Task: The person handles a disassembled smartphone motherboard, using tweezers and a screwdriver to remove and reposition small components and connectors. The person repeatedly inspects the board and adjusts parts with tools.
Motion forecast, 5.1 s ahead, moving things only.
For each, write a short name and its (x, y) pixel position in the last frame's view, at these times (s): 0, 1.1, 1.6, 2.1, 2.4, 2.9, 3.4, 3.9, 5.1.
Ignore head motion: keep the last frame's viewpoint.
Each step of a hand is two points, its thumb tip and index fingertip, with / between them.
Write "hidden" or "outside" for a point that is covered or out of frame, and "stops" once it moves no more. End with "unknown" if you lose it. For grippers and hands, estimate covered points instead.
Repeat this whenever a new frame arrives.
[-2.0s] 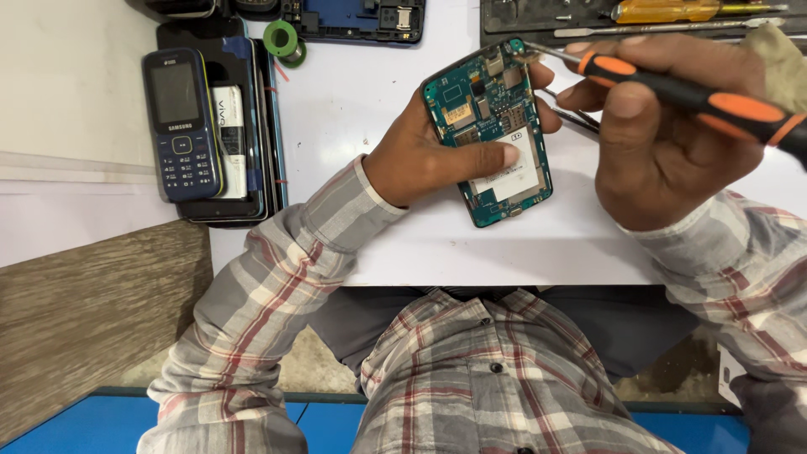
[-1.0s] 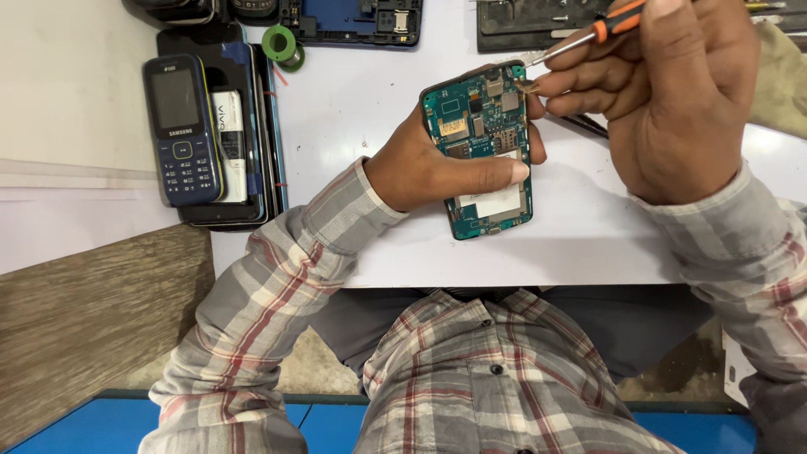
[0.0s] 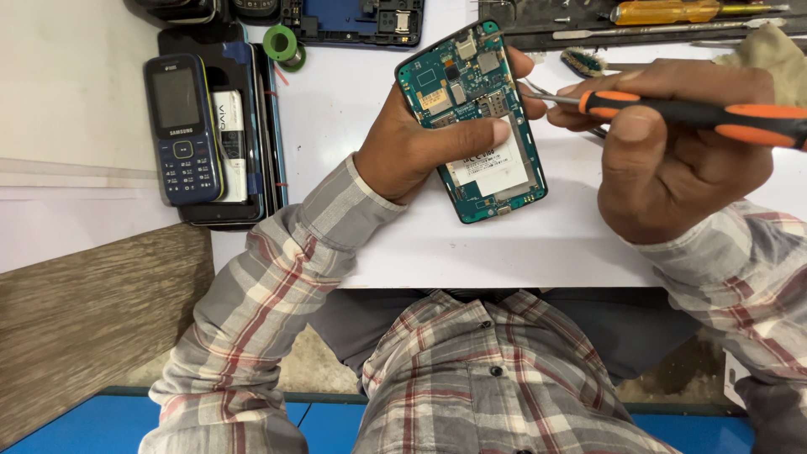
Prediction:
green smartphone motherboard: (473, 122) (471, 120) (475, 121) (468, 107) (465, 98) (459, 95) (485, 115) (483, 116) (529, 161)
black phone front frame with glass: (473, 122) (471, 120) (475, 121) (468, 107) (465, 98) (459, 95) (485, 115) (483, 116) (529, 161)
orange and black screwdriver: (687, 113) (664, 37) (679, 56) (685, 56) (681, 57) (700, 42) (649, 24) (641, 34) (623, 31)
left hand: (499, 138)/(518, 69) (511, 135)/(510, 69) (510, 142)/(514, 63) (491, 114)/(500, 45) (482, 99)/(486, 32) (463, 82)/(479, 26) (497, 111)/(510, 78) (492, 110)/(511, 73) (507, 137)/(536, 133)
right hand: (626, 123)/(648, 77) (652, 70)/(626, 53) (660, 78)/(643, 54) (684, 79)/(661, 46) (691, 81)/(657, 48) (662, 58)/(642, 67) (612, 56)/(601, 90) (592, 75)/(581, 100) (582, 69)/(577, 87)

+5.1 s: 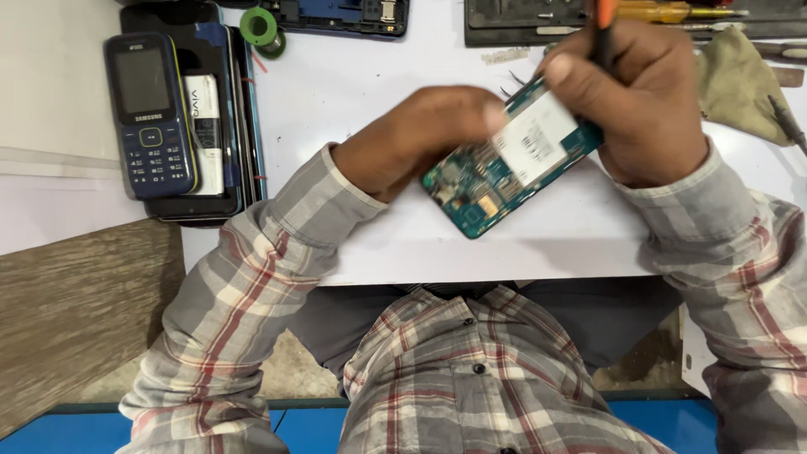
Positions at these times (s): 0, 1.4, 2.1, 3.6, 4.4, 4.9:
green smartphone motherboard: (514, 154) (450, 81) (450, 92) (460, 88) (454, 98) (458, 100)
black phone front frame with glass: (514, 154) (450, 81) (450, 92) (460, 88) (454, 98) (458, 100)
orange and black screwdriver: (604, 28) (646, 87) (638, 44) (609, 141) (627, 31) (616, 25)
left hand: (495, 129)/(520, 127) (467, 84)/(487, 57) (481, 108)/(484, 30) (493, 111)/(486, 35) (493, 122)/(492, 34) (488, 108)/(493, 42)
right hand: (566, 64)/(560, 82) (579, 90)/(605, 66) (599, 67)/(591, 58) (524, 104)/(560, 84) (607, 35)/(574, 52) (613, 21)/(572, 70)

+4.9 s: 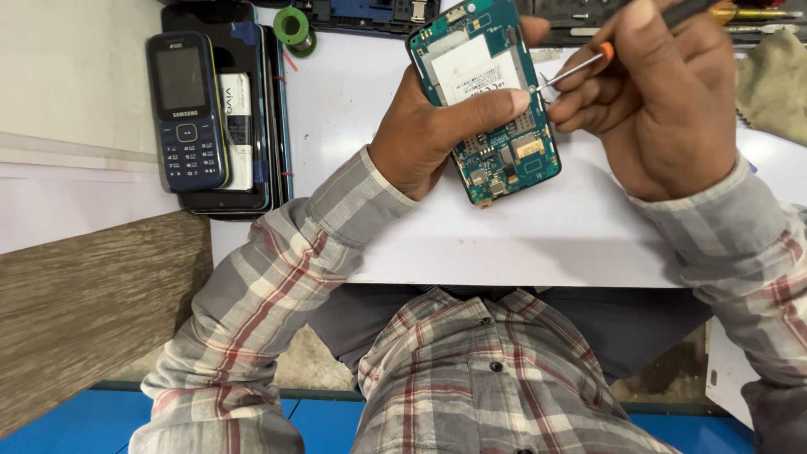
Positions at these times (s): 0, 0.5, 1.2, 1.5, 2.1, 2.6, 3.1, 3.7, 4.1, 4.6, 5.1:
green smartphone motherboard: (485, 101) (483, 99) (480, 94) (482, 95) (484, 100) (481, 102) (478, 93) (479, 101) (471, 90) (444, 69) (447, 68)
black phone front frame with glass: (485, 101) (483, 99) (480, 94) (482, 95) (484, 100) (481, 102) (478, 93) (479, 101) (471, 90) (444, 69) (447, 68)
orange and black screwdriver: (656, 25) (700, 49) (679, 97) (686, 91) (690, 80) (653, 30) (676, 58) (673, 83) (682, 78) (634, 139) (613, 148)
left hand: (517, 109)/(525, 42) (512, 107)/(521, 38) (508, 106)/(514, 31) (511, 109)/(518, 35) (515, 119)/(527, 48) (509, 117)/(523, 51) (522, 113)/(467, 21) (518, 122)/(466, 8) (515, 103)/(462, 3) (491, 61)/outside (491, 52)/(416, 4)
right hand: (653, 21)/(606, 72) (659, 74)/(641, 58) (610, 95)/(628, 72) (624, 93)/(634, 67) (636, 89)/(636, 65) (651, 24)/(604, 64) (614, 70)/(608, 62) (600, 96)/(608, 82) (615, 90)/(618, 76) (548, 133)/(563, 110) (532, 142)/(540, 117)

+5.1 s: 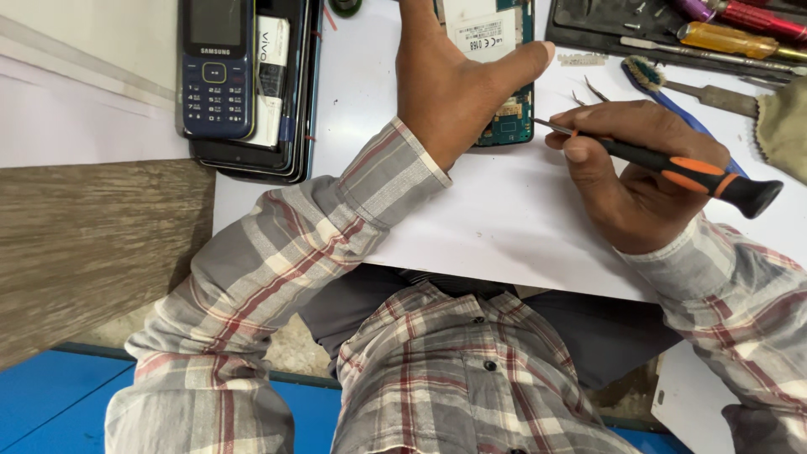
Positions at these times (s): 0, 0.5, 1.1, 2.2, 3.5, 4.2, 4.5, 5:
green smartphone motherboard: (492, 57) (495, 57) (502, 59) (488, 81) (473, 57) (470, 50) (481, 61) (499, 78)
black phone front frame with glass: (492, 57) (495, 57) (502, 59) (488, 81) (473, 57) (470, 50) (481, 61) (499, 78)
orange and black screwdriver: (656, 161) (643, 117) (703, 87) (688, 139) (675, 185) (703, 183) (706, 80) (591, 71)
left hand: (541, 47)/outside (543, 52)/outside (525, 25)/outside outside/(517, 21) outside outside outside outside/(556, 33)
right hand: (574, 144)/(585, 121) (588, 116)/(578, 116) (631, 89)/(630, 68) (605, 140)/(631, 121) (563, 155)/(588, 139) (598, 156)/(631, 133) (611, 87)/(638, 99) (571, 96)/(607, 82)

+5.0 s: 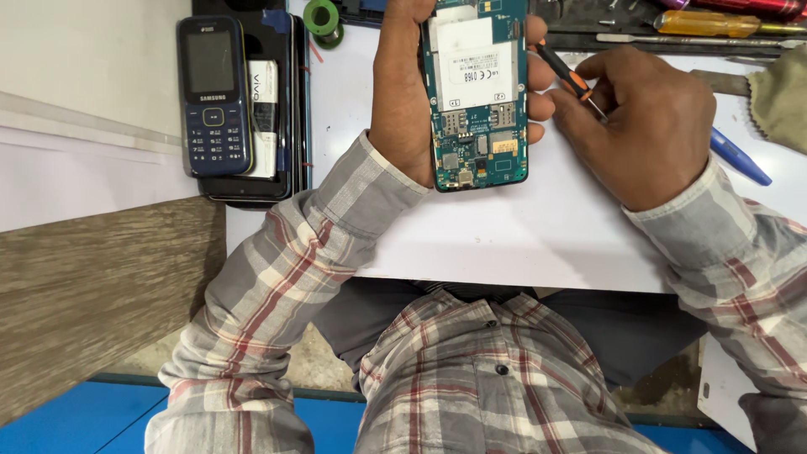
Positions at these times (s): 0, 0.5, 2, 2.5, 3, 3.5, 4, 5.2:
green smartphone motherboard: (478, 88) (488, 97) (499, 122) (508, 120) (525, 111) (520, 109) (571, 71) (590, 27)
black phone front frame with glass: (478, 88) (488, 97) hidden (470, 123) (476, 112) (474, 107) (484, 98) hidden
orange and black screwdriver: (565, 72) (511, 23) stops
left hand: outside/(527, 39) outside/(547, 45) outside/(547, 77) outside/(555, 64) (475, 3)/(554, 48) (468, 3)/(560, 62) outside/(526, 54) outside
right hand: (555, 96)/(588, 78) (610, 74)/(617, 61) (559, 65)/(566, 39) (579, 56)/(565, 49) (598, 38)/(584, 43) (594, 38)/(583, 46) (670, 3)/(652, 18) outside/(692, 3)

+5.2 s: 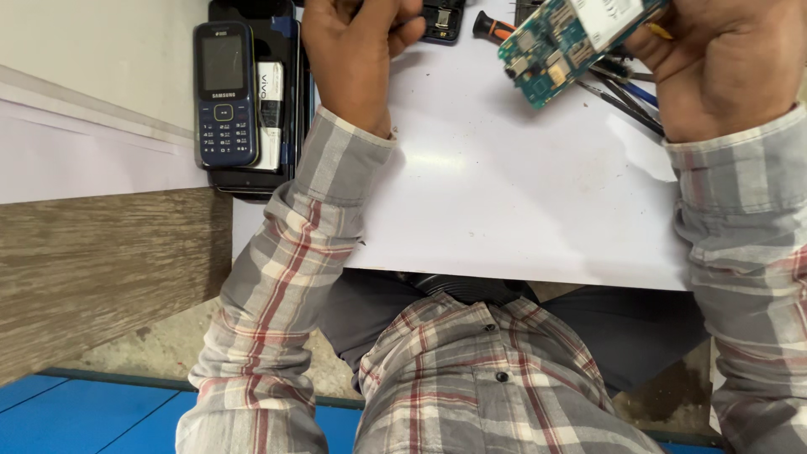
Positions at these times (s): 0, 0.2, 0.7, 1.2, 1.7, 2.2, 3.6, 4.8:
green smartphone motherboard: (583, 35) (570, 42) (550, 27) (516, 33) (495, 61) (488, 72) (477, 93) (477, 90)
dark blue phone back housing: (435, 20) (417, 18) (372, 12) stops
left hand: outside outside (527, 106)/outside (517, 95)/outside (449, 52)/(496, 10) (430, 45)/(520, 8) (383, 8)/(524, 51) outside/(528, 51)
right hand: outside/(679, 12) (679, 7)/(672, 16) (657, 1)/(635, 6) (611, 36)/(593, 57) (583, 63)/(523, 92) (550, 111)/(526, 120) (528, 139)/(509, 139) (525, 142)/(501, 131)

